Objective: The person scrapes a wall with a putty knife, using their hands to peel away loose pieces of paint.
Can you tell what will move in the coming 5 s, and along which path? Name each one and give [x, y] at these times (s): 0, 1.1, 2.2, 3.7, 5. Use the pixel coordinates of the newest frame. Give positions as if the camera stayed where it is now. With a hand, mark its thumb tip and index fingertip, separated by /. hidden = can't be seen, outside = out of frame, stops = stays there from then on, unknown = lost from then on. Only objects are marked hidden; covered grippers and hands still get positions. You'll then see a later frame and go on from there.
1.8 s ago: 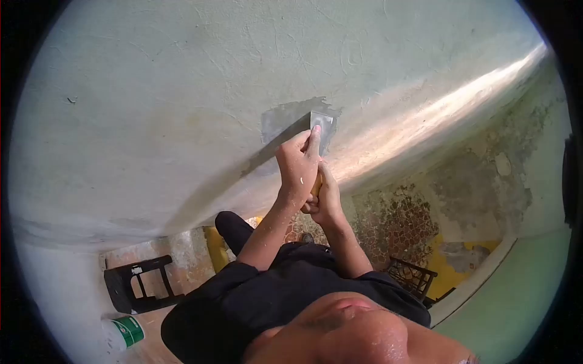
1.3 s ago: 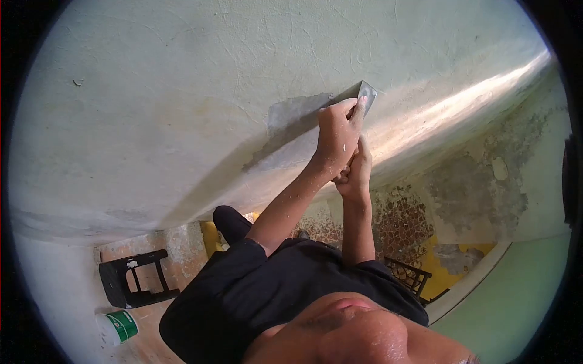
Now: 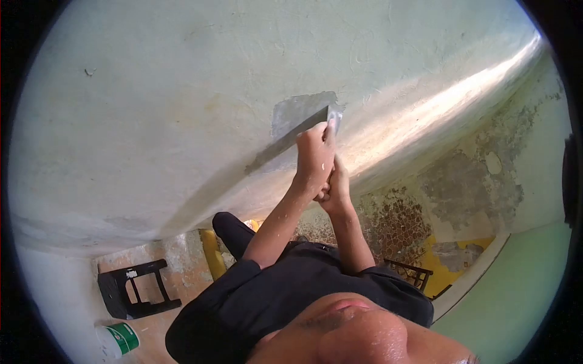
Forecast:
putty knife with yellow handle: [333, 129] [332, 132] [333, 127] [340, 116] [343, 117]
left hand: [333, 123]/[325, 138] [332, 127]/[323, 145] [331, 119]/[321, 136] [340, 106]/[329, 122] [344, 112]/[332, 128]
right hand: [333, 151]/[319, 160] [333, 157]/[319, 166] [335, 149]/[317, 156] [334, 139]/[320, 147] [343, 140]/[323, 140]

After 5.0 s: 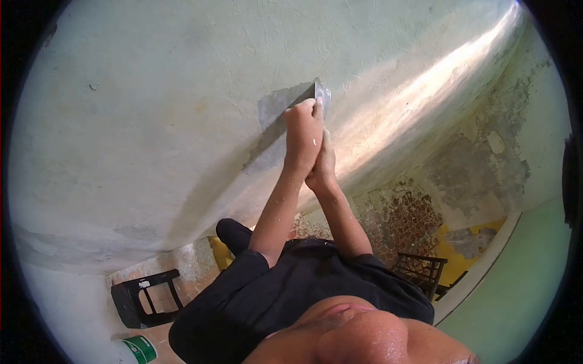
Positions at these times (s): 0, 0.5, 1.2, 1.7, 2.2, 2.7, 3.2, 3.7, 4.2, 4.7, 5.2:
putty knife with yellow handle: [322, 104] [318, 138] [322, 128] [362, 94] [337, 202] [365, 247] [317, 187] [292, 171] [310, 160] [287, 171] [287, 166]
left hand: [320, 98]/[312, 114] [315, 139]/[309, 145] [320, 127]/[316, 137] [362, 93]/[356, 107] [302, 200]/[300, 201] [252, 230]/[256, 231] [271, 205]/[275, 208] [263, 201]/[268, 204] [257, 202]/[263, 203] [259, 203]/[264, 206] [257, 207]/[261, 209]
right hand: [325, 125]/[307, 128] [315, 155]/[298, 159] [321, 145]/[305, 149] [362, 111]/[345, 107] [337, 201]/[335, 212] [366, 246]/[362, 251] [319, 189]/[315, 190] [292, 175]/[301, 180] [309, 157]/[311, 160] [287, 175]/[296, 181] [287, 163]/[295, 170]

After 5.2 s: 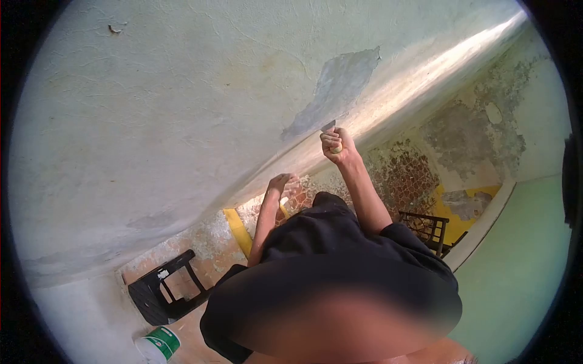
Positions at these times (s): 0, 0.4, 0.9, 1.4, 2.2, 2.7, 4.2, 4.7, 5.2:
putty knife with yellow handle: [330, 130] [339, 139] [330, 132] [359, 134] [357, 137] [346, 128] [363, 137] [348, 131] [352, 129]
left hand: [290, 174]/[293, 176] [291, 178]/[296, 179] [304, 177]/[309, 179] [299, 173]/[304, 175] [309, 164]/[312, 166] [322, 158]/[324, 162] [322, 157]/[325, 159] [327, 159]/[329, 161] [318, 161]/[321, 163]
right hand: [329, 127]/[339, 134] [338, 138]/[346, 146] [327, 133]/[336, 140] [357, 131]/[359, 136] [358, 129]/[364, 135] [347, 126]/[357, 130] [361, 126]/[363, 129] [353, 132]/[362, 136] [347, 128]/[353, 132]

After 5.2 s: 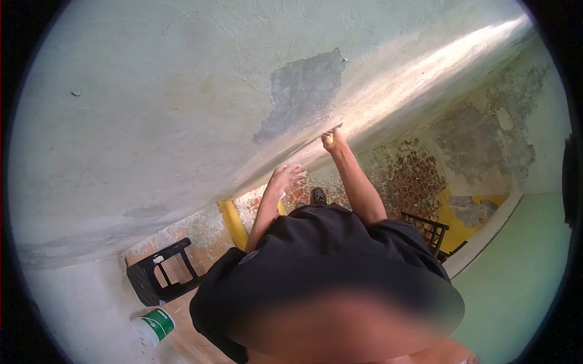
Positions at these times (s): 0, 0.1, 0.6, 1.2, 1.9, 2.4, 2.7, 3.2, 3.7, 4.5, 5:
putty knife with yellow handle: [332, 132] [334, 138] [322, 135] [370, 125] [324, 133] [335, 134] [346, 140] [309, 147] [320, 134] [324, 128] [341, 149]
left hand: [294, 164]/[299, 166] [296, 162]/[301, 163] [301, 161]/[304, 163] [302, 166]/[307, 168] [301, 168]/[305, 169] [299, 164]/[304, 166] [299, 162]/[304, 164] [296, 160]/[302, 161] [303, 150]/[310, 152] [289, 158]/[294, 159] [286, 161]/[292, 161]
right hand: [327, 131]/[333, 135] [334, 127]/[338, 135] [322, 137]/[325, 142] [364, 127]/[365, 119] [319, 135]/[318, 132] [331, 141]/[329, 141] [344, 133]/[348, 127] [305, 153]/[305, 145] [316, 140]/[317, 130] [314, 133]/[317, 130] [335, 151]/[332, 151]

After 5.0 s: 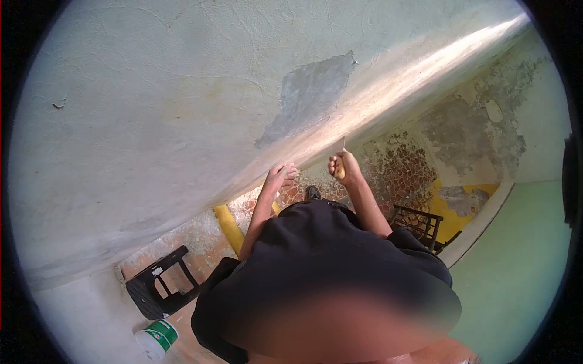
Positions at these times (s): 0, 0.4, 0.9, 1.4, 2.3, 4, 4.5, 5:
putty knife with yellow handle: [343, 150] [326, 132] [332, 131] [353, 121] [356, 156] [332, 150] [337, 122] [340, 116]
left hand: [288, 164]/[293, 164] [294, 167]/[297, 168] [287, 166]/[291, 168] [287, 172]/[292, 172] [285, 178]/[290, 178] [308, 159]/[319, 167] [299, 148]/[311, 151] [294, 148]/[304, 150]
right hand: [338, 152]/[335, 153] [318, 139]/[320, 126] [326, 135]/[328, 133] [343, 122]/[349, 124] [348, 154]/[350, 155] [321, 155]/[325, 167] [327, 135]/[332, 146] [330, 130]/[333, 139]

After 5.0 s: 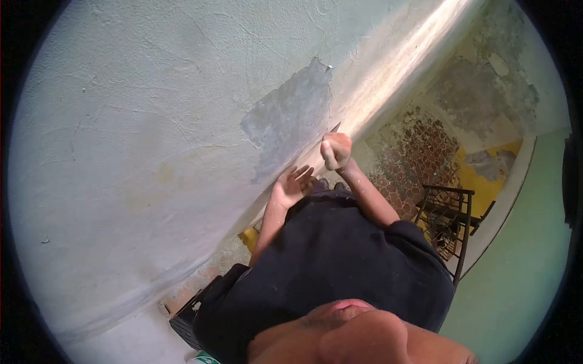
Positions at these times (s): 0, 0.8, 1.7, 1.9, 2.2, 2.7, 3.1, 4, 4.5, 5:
putty knife with yellow handle: [333, 132] [326, 141] [321, 180] [317, 177] [312, 181] [321, 167] [317, 155] [320, 157] [322, 156] [318, 153]
left hand: [298, 171]/[309, 170] [312, 164]/[322, 158] [324, 169]/[333, 171] [320, 168]/[327, 172] [316, 171]/[322, 171] [325, 170]/[320, 171] [317, 162]/[312, 155] [322, 157]/[315, 164] [327, 156]/[320, 151] [325, 154]/[320, 148]
right hand: [325, 152]/[332, 161] [319, 159]/[327, 165] [295, 222]/[304, 217] [300, 217]/[311, 212] [307, 211]/[317, 198] [307, 186]/[303, 184] [306, 176]/[302, 183] [311, 172]/[312, 181] [311, 173]/[318, 179] [313, 162]/[324, 179]

